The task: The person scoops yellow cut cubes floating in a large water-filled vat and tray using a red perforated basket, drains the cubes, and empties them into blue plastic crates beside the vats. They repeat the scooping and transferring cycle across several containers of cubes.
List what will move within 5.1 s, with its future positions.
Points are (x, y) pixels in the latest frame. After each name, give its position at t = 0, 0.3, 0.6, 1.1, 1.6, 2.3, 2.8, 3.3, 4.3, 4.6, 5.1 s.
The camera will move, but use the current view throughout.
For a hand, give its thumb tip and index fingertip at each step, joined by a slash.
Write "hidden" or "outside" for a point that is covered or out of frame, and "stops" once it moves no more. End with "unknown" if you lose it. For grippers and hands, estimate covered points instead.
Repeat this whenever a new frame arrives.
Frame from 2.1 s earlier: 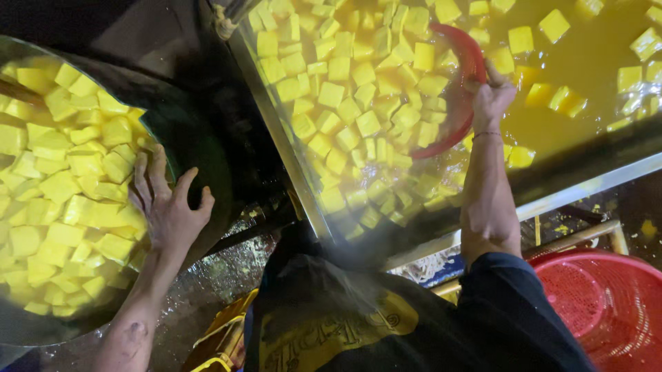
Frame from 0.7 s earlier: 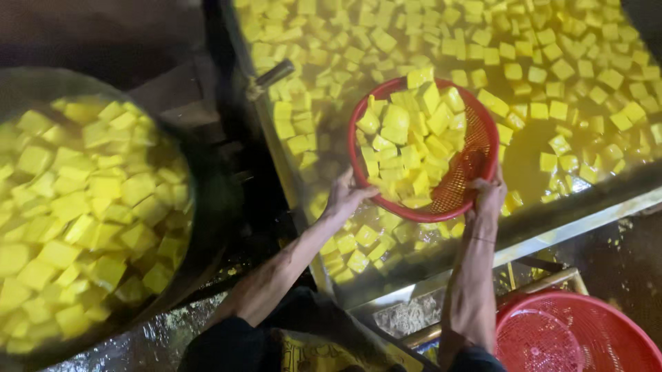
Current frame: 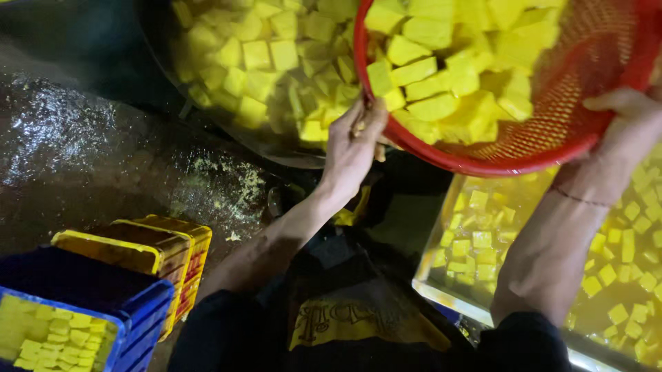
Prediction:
red perforated plastic basket: (507, 57) (426, 29) (446, 10) outside (592, 133) (530, 243) (536, 256) (526, 255) (606, 170) (624, 151) (594, 208)
batch of yellow cubes: (460, 62) (392, 28) (400, 20) (330, 41) hidden hidden hidden hidden hidden hidden hidden
left hand: (387, 107)/(382, 84) (325, 88)/(343, 102) (354, 99)/(368, 103) (408, 117)/(420, 112) (368, 143)/(350, 109) (295, 120)/(260, 81) (335, 65)/(309, 23) (353, 216)/(354, 177) (365, 174)/(381, 146) (362, 180)/(378, 140) (391, 176)/(419, 144)
right hand: (592, 93)/(642, 40) (520, 37)/outside outside outside (613, 248)/(649, 241) (497, 302)/(533, 307) (488, 305)/(514, 303) (482, 311)/(478, 290) unknown

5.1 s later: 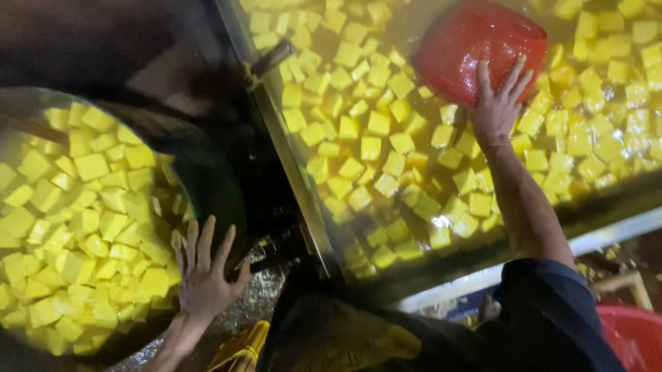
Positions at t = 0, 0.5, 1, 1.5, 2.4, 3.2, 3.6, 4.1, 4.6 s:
red perforated plastic basket: (481, 56) (487, 139) (462, 172) (429, 160) (428, 129) (439, 129) (447, 124) (429, 125) outside
batch of yellow cubes: hidden hidden hidden hidden (394, 132) (419, 121) (433, 111) (416, 111) (44, 160)
left hand: (246, 262)/(233, 226) (267, 268)/(251, 229) (279, 270)/(262, 228) (271, 264)/(251, 227) (258, 241)/(238, 219) (395, 162)/(388, 161) (409, 158)/(398, 136) (368, 198)/(353, 163) (24, 324)/outside
right hand: (477, 101)/(481, 62) (453, 157)/(494, 124) (436, 174)/(485, 155) (443, 177)/(436, 164) (453, 119)/(468, 97) (481, 138)/(497, 117) (496, 150)/(507, 118) (513, 161)/(532, 110) (94, 152)/(53, 107)

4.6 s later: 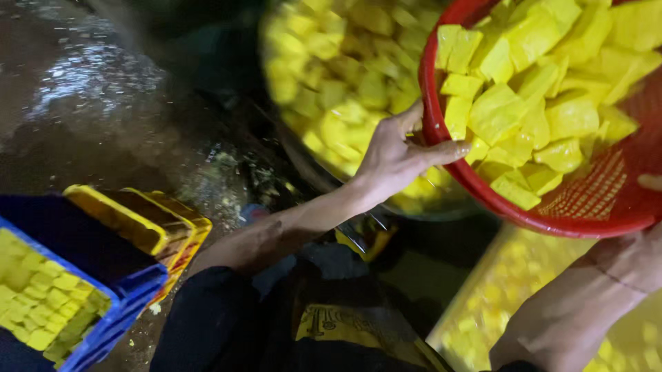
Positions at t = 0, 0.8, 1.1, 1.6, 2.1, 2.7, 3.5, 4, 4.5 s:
red perforated plastic basket: (559, 103) outside outside outside outside outside (567, 206) (628, 316) outside
batch of yellow cubes: (528, 93) outside outside outside hidden hidden hidden hidden hidden
left hand: (463, 153)/(444, 96) outside outside outside outside outside outside (423, 241)/(454, 199) (341, 189)/(355, 174)
right hand: (634, 176)/(657, 141) outside outside outside unknown

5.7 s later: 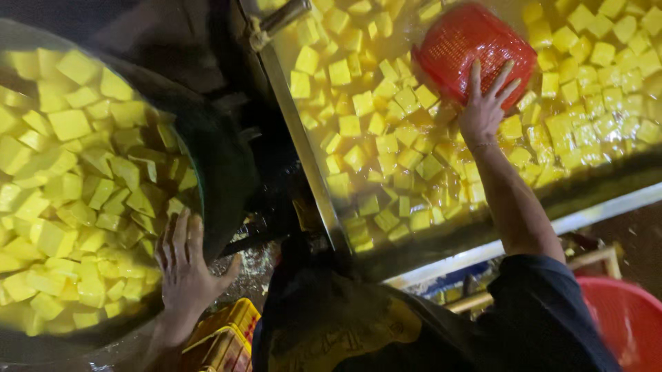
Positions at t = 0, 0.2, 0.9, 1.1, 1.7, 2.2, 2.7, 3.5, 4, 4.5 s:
red perforated plastic basket: (474, 57) (483, 93) (455, 148) (442, 145) (431, 130) (429, 109) (430, 100) (442, 96) (460, 93) (175, 81)
batch of yellow cubes: hidden hidden hidden hidden hidden (388, 114) (404, 97) (427, 84) (444, 86) (132, 100)
left hand: (237, 252)/(195, 216) (249, 254)/(208, 215) (253, 266)/(217, 225) (252, 265)/(215, 225) (232, 243)/(191, 217) (215, 236)/(169, 215) (344, 173)/(320, 148) (407, 127)/(389, 110) (414, 152)/(402, 122) (160, 245)/(112, 191)
right hand: (476, 106)/(479, 60) (456, 121)/(490, 84) (442, 142)/(482, 124) (443, 140)/(457, 137) (457, 101)/(466, 87) (457, 94)/(470, 72) (471, 103)/(484, 83) (485, 123)/(494, 94) (515, 135)/(531, 94) (359, 61)/outside

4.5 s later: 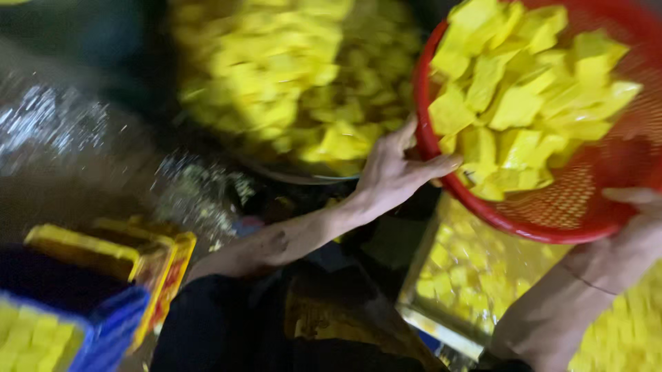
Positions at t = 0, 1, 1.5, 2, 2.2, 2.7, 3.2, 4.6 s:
red perforated plastic basket: (548, 109) outside outside outside outside outside outside hidden
batch of yellow cubes: (517, 93) outside outside hidden hidden hidden hidden hidden
left hand: (455, 161)/(440, 109) outside outside outside outside outside outside (355, 182)/(378, 131)
right hand: (612, 186)/(623, 147) outside outside unknown

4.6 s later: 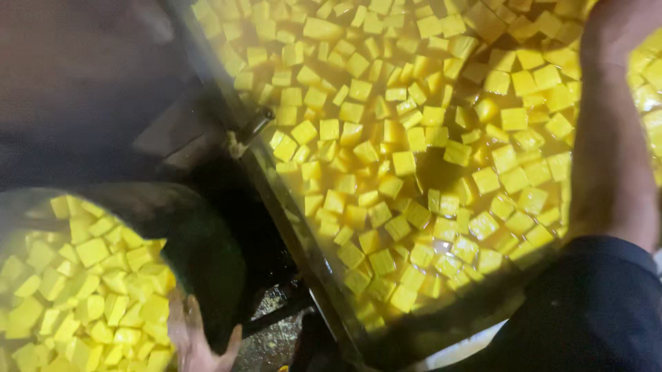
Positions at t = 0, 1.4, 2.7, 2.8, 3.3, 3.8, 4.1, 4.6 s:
red perforated plastic basket: hidden (489, 191) (428, 168) (424, 164) (407, 150) (411, 150) (422, 149) (348, 156)
batch of yellow cubes: hidden hidden (390, 179) (390, 179) (384, 155) (397, 148) (406, 148) (286, 211)
left hand: (239, 325)/(191, 293) (277, 323)/(249, 284) (252, 315)/(223, 285) (249, 315)/(220, 286) (335, 247)/(310, 223) (378, 193)/(370, 183) (389, 194)/(380, 185) (315, 287)/(286, 248)
right hand: (601, 24)/outside (457, 195)/(503, 166) (460, 145)/(464, 125) (452, 146)/(458, 122) (448, 146)/(461, 120) (460, 153)/(470, 129) (479, 159)/(482, 124) (493, 114)/(465, 87)

